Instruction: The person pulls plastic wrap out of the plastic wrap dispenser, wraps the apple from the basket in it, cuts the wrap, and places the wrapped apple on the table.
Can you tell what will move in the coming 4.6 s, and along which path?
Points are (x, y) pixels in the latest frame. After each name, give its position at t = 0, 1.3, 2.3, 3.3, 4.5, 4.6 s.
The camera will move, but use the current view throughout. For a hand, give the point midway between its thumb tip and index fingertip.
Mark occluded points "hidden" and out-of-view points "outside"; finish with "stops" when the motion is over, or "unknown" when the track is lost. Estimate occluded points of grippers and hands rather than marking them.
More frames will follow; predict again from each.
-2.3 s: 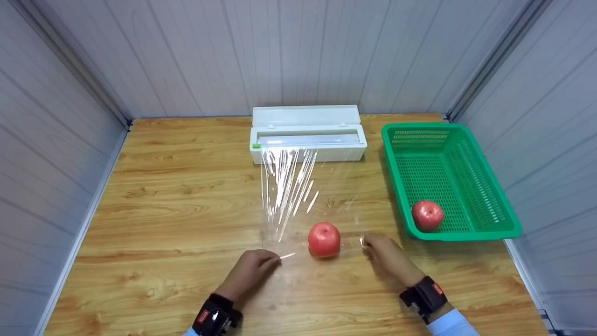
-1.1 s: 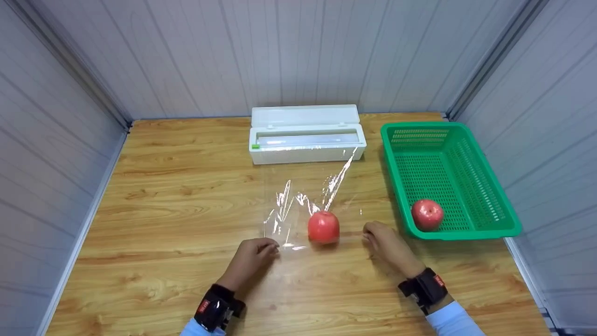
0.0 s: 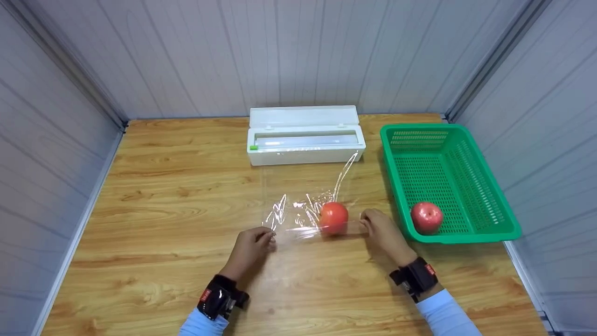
red apple: (333, 217) (330, 207) (328, 199) (328, 193) (327, 186) (328, 186)
clear plastic wrap sheet: (311, 201) (310, 196) (307, 193) (308, 190) (306, 185) (306, 185)
left hand: (271, 233) (269, 211) (267, 196) (271, 193) (270, 178) (271, 178)
right hand: (358, 219) (354, 201) (347, 191) (346, 186) (345, 176) (346, 177)

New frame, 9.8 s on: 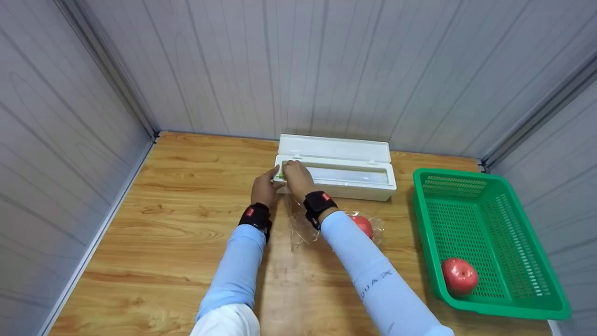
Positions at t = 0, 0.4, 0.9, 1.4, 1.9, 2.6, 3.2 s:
green slide cutter: (281, 175) (282, 175) (284, 175) (298, 177) (306, 177) (327, 178) (332, 180)
right hand: (286, 175) (288, 175) (289, 176) (303, 179) (310, 179) (328, 179) (332, 179)

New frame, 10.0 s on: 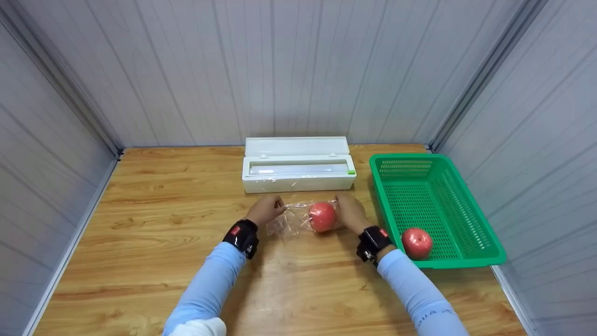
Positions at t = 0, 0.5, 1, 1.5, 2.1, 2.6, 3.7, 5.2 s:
clear plastic wrap sheet: (305, 215) (303, 214) (302, 213) (301, 214) (308, 209) (302, 206) stops
left hand: (281, 209) (281, 212) (279, 217) (277, 218) (304, 206) (318, 215) (313, 212) (312, 213)
right hand: (333, 203) (333, 209) (332, 202) (328, 205) (328, 208) (331, 206) (317, 214) (313, 217)

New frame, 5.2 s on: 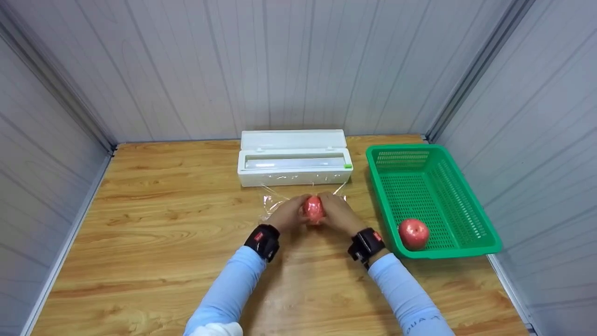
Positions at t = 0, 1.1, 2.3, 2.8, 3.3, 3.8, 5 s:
red apple: (313, 209) (314, 224) (313, 230) (313, 229) (315, 225) stops
clear plastic wrap sheet: (302, 196) (298, 208) (297, 213) (297, 211) (290, 214) (286, 212) (305, 224)
left hand: (309, 205) (310, 222) (308, 228) (308, 218) (312, 211) (312, 215) (308, 212)
right hand: (310, 210) (309, 226) (313, 229) (315, 229) (313, 222) stops

